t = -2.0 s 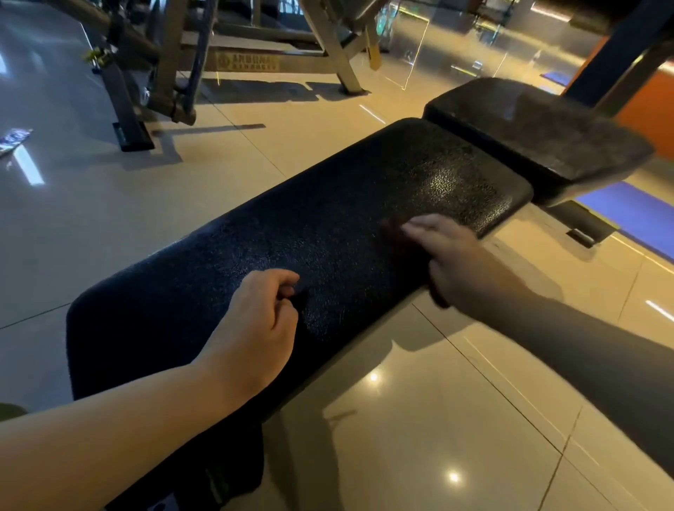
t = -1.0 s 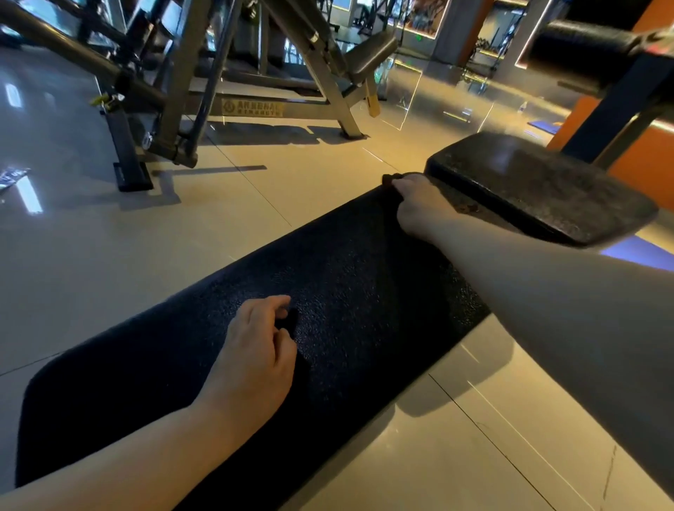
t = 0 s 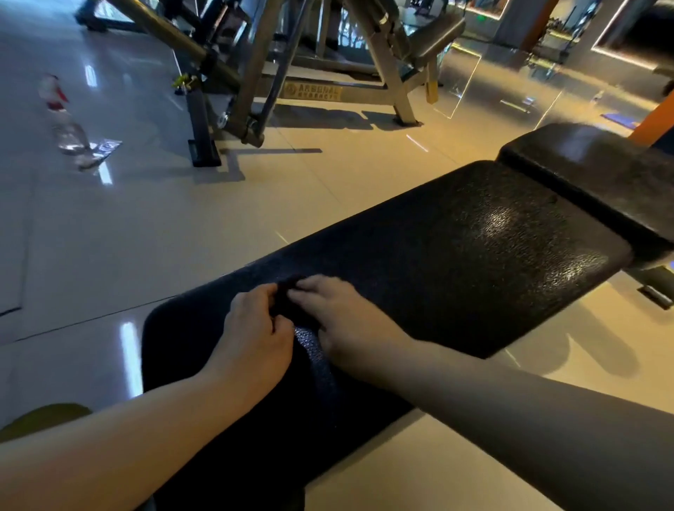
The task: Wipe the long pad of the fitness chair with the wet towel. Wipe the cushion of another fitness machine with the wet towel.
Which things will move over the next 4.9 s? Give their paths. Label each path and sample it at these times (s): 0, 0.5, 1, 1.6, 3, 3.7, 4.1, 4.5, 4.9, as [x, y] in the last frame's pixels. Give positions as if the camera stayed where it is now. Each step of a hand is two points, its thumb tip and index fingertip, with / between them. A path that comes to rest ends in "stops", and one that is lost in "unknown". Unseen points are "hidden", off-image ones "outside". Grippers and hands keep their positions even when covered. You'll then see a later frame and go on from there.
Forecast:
dark brown towel: [292, 302] [302, 312] [426, 304] [501, 291] hidden hidden hidden hidden hidden
left hand: [286, 310]/[290, 283] [323, 331]/[294, 292] [417, 310]/[429, 265] [470, 257]/[503, 279] unknown
right hand: [315, 317]/[289, 278] [304, 369]/[287, 331] [451, 289]/[443, 254] [495, 307]/[514, 265] unknown

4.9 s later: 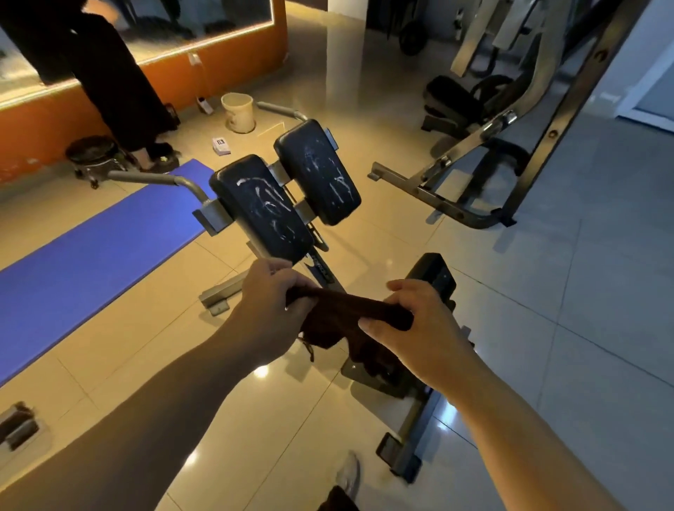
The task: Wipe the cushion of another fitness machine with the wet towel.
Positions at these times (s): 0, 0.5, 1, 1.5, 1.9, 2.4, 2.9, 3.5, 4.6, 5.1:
dark brown towel: [343, 319] [302, 235] [280, 211] [269, 199] [267, 186] [269, 187] [268, 174] [257, 176] [251, 181] [263, 185]
left hand: [317, 298]/[323, 290] [281, 184]/[286, 197] [253, 180]/[261, 181] [241, 161]/[252, 152] [233, 167]/[249, 158] [230, 164]/[245, 154] [239, 164]/[252, 159] [230, 168]/[246, 157] stops
right hand: [362, 318]/[375, 307] [322, 206]/[302, 216] [298, 185]/[302, 196] [280, 187]/[289, 188] [249, 184]/[260, 185] [261, 191]/[269, 184] [255, 180]/[262, 169] [242, 189]/[247, 175] [234, 194]/[239, 181] [257, 193]/[261, 182]

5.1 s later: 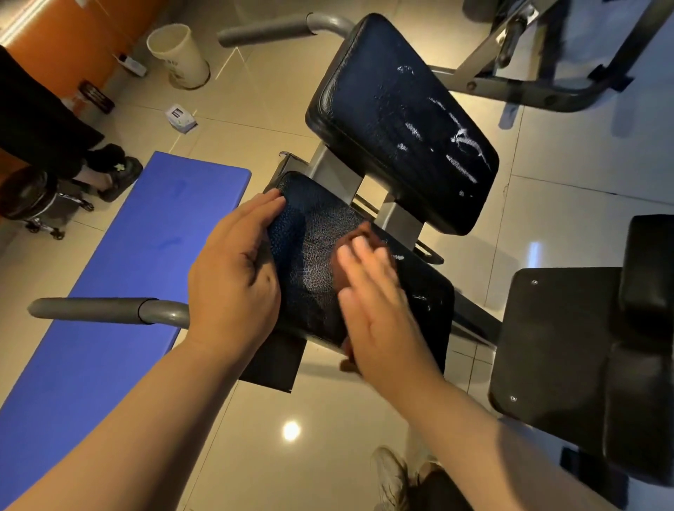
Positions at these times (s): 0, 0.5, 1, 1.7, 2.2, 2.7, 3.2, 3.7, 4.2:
dark brown towel: [353, 251] [356, 236] [336, 214] [399, 259] [408, 265] [440, 299] [429, 329] [409, 267] [370, 269]
left hand: [257, 237]/[276, 198] [257, 236]/[276, 199] [264, 241]/[282, 194] [278, 246]/[295, 200] [279, 249]/[297, 201] [275, 250]/[294, 201] stops
right hand: [350, 283]/[341, 242] [357, 236]/[359, 205] [335, 225]/[339, 189] [401, 260]/[400, 230] [402, 279]/[403, 245] [443, 299]/[448, 269] [443, 289]/[452, 262] [400, 270]/[416, 241] [363, 296]/[364, 248]

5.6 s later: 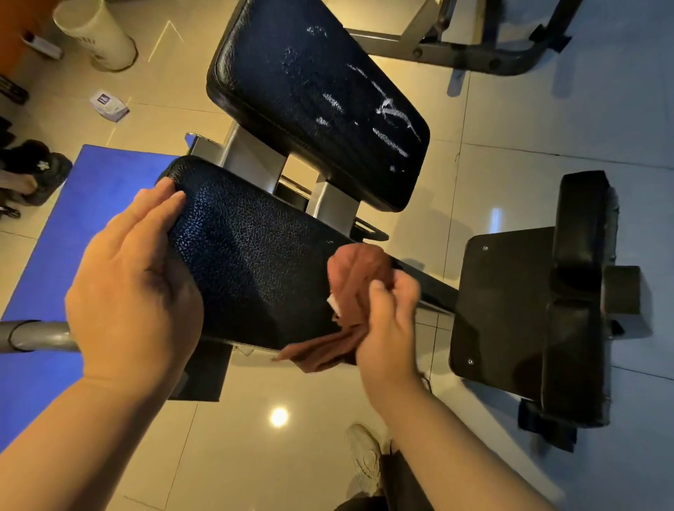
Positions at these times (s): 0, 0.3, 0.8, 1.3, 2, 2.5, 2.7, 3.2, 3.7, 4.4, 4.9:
dark brown towel: [351, 300] [349, 314] [355, 291] [320, 265] [366, 278] [329, 249] [307, 277] [335, 259] [279, 211] [290, 256] [273, 194]
left hand: [158, 242]/[174, 192] [155, 246]/[173, 194] [154, 248]/[173, 194] [156, 249]/[175, 192] [156, 246]/[174, 196] [158, 246]/[174, 193] [155, 250]/[172, 193] [157, 250]/[172, 194] [154, 246]/[169, 189] [290, 277]/[282, 233] [286, 256]/[288, 183]
right hand: [370, 284]/[372, 269] [355, 280]/[375, 269] [379, 262]/[389, 230] [329, 231]/[322, 210] [377, 254]/[374, 243] [332, 259]/[332, 235] [323, 298]/[310, 269] [343, 249]/[340, 233] [288, 228]/[290, 200] [288, 320]/[290, 232] [319, 289]/[332, 242]

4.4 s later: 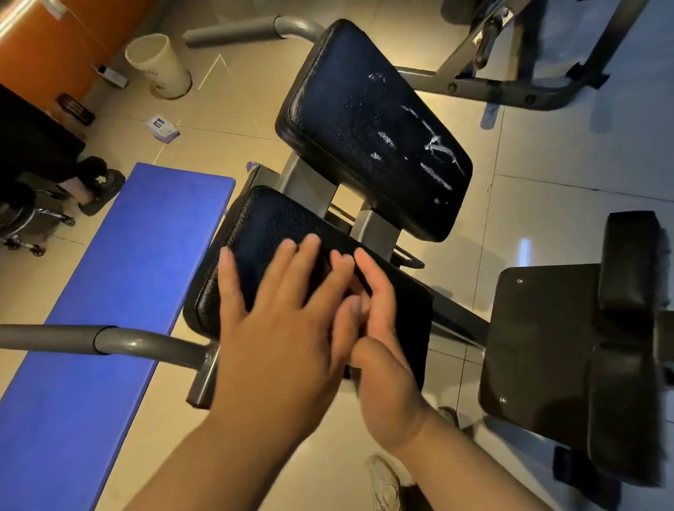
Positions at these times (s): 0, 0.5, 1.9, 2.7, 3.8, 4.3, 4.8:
dark brown towel: [348, 282] [330, 222] [330, 239] [344, 204] [369, 282] [366, 296] [383, 323]
left hand: [350, 302]/[340, 260] [338, 281]/[345, 213] [329, 304]/[352, 233] [349, 249]/[353, 191] [318, 296]/[350, 268] [263, 288]/[303, 264] [269, 282]/[300, 258]
right hand: [342, 343]/[348, 259] [366, 314]/[378, 269] [364, 318]/[375, 274] [360, 313]/[377, 267] [373, 271]/[384, 241] [387, 265]/[388, 257] [398, 316]/[407, 287]

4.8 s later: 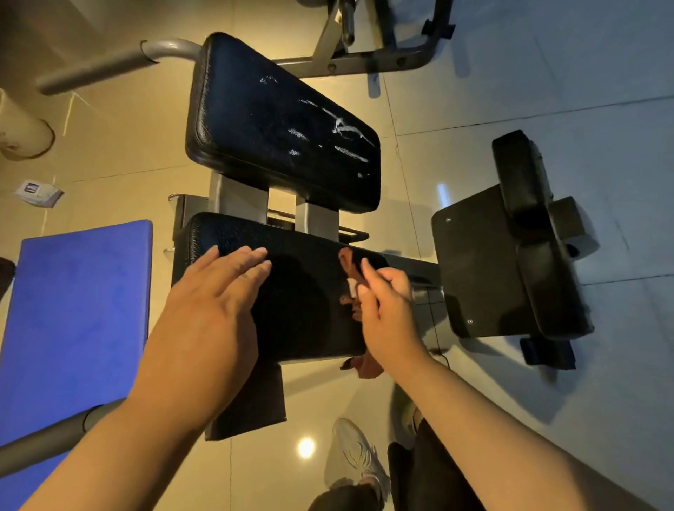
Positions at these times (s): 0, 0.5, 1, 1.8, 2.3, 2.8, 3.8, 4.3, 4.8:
dark brown towel: [356, 295] [316, 293] [219, 272] [223, 255] [270, 262] [248, 285] [289, 268] [291, 263] [163, 236]
left hand: [246, 297]/[263, 266] [217, 303]/[248, 252] [187, 302]/[174, 231] [157, 286]/[171, 241] [193, 295]/[185, 236] [197, 271]/[179, 229] [178, 275]/[179, 233] [177, 277]/[180, 236] [173, 277]/[175, 232]
right hand: [366, 284]/[364, 257] [322, 295]/[318, 279] [253, 280]/[238, 244] [240, 276]/[233, 233] [274, 266]/[271, 230] [251, 314]/[250, 265] [298, 286]/[289, 260] [299, 285]/[296, 248] [177, 256]/[172, 216]

